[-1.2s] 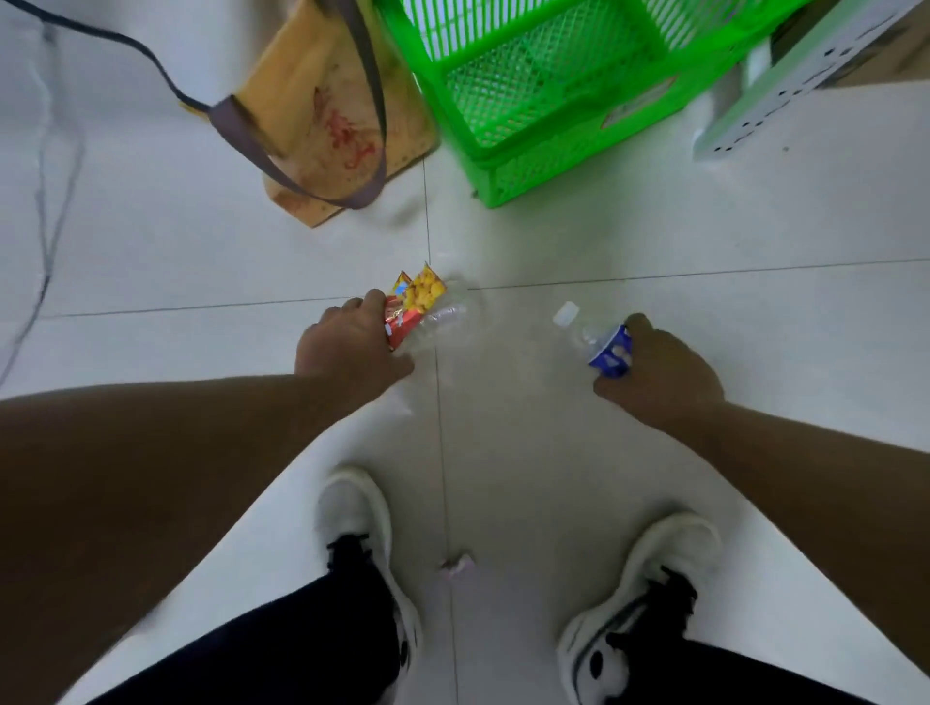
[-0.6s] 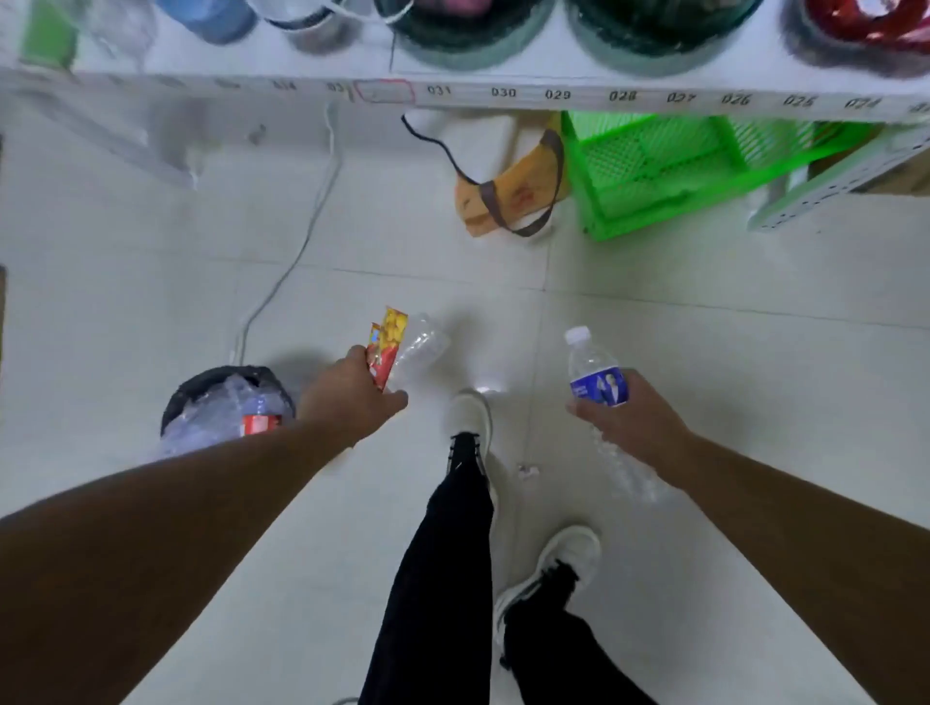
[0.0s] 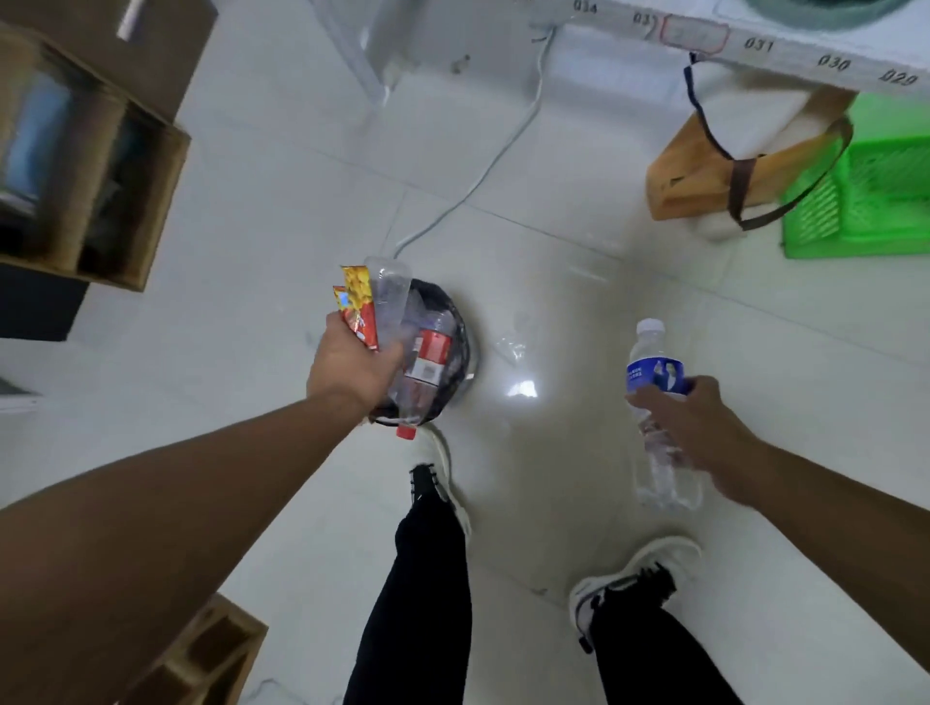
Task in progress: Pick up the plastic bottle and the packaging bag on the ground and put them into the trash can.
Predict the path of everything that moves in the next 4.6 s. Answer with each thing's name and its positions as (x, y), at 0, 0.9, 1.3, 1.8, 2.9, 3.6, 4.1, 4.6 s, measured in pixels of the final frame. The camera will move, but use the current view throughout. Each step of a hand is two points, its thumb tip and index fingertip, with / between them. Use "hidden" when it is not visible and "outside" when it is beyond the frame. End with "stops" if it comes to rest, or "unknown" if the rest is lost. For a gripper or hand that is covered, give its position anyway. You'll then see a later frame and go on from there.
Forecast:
clear water bottle with blue label: (661, 414) (416, 354) (420, 355) stops
red and yellow snack bag: (357, 308) (395, 310) (377, 303) (395, 370) (389, 405) stops
clear plastic bottle with blue label: (387, 302) (360, 400) (373, 355) (379, 336) stops
small clear plastic wrapper: (511, 350) (511, 350) (511, 350) (511, 350) (511, 350) (546, 370) (577, 387) (563, 465)
small pink wrapper: (643, 468) (643, 468) (643, 468) (643, 468) (643, 468) (630, 472) (622, 497) (622, 497)
left hand: (408, 331)/(363, 328) (387, 331)/(362, 316) (364, 327)/(355, 308) (388, 358)/(374, 344) (518, 435)/(519, 398) (535, 344)/(538, 328) (562, 394)/(572, 382) (552, 471)/(564, 457)
right hand: (624, 396)/(657, 393) (397, 331)/(446, 322) (431, 329)/(454, 345) (490, 367)/(502, 385) (652, 521)/(681, 497) (629, 480)/(632, 462) (643, 511)/(654, 504) (618, 520)/(636, 499)

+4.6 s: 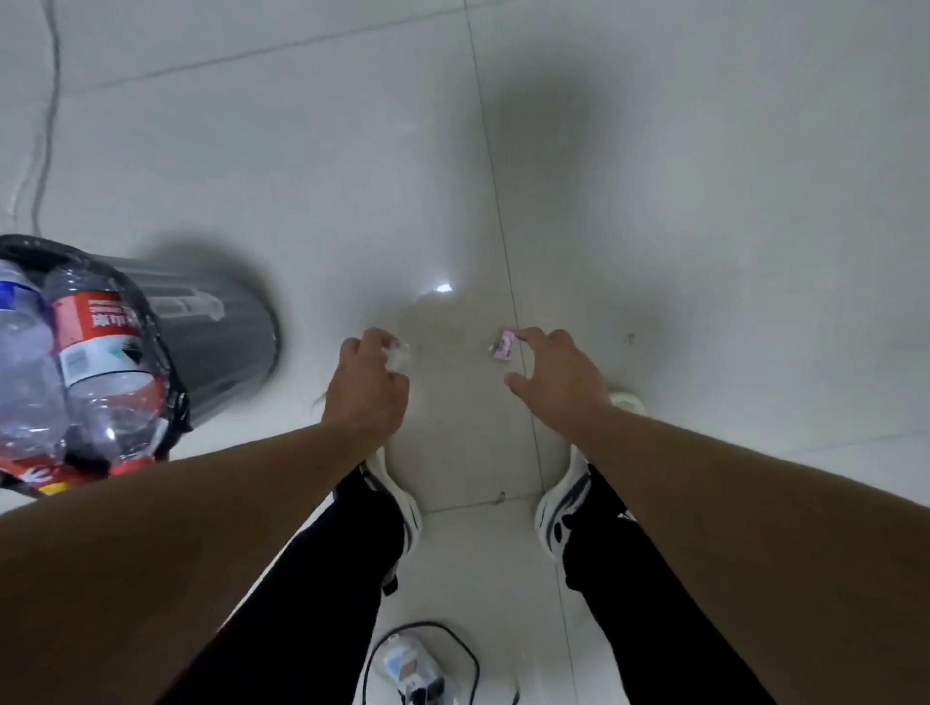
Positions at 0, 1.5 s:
small clear plastic wrapper: (397, 356) outside
small pink wrapper: (504, 345) outside
left hand: (390, 373)/(396, 345) outside
right hand: (507, 375)/(516, 335) outside

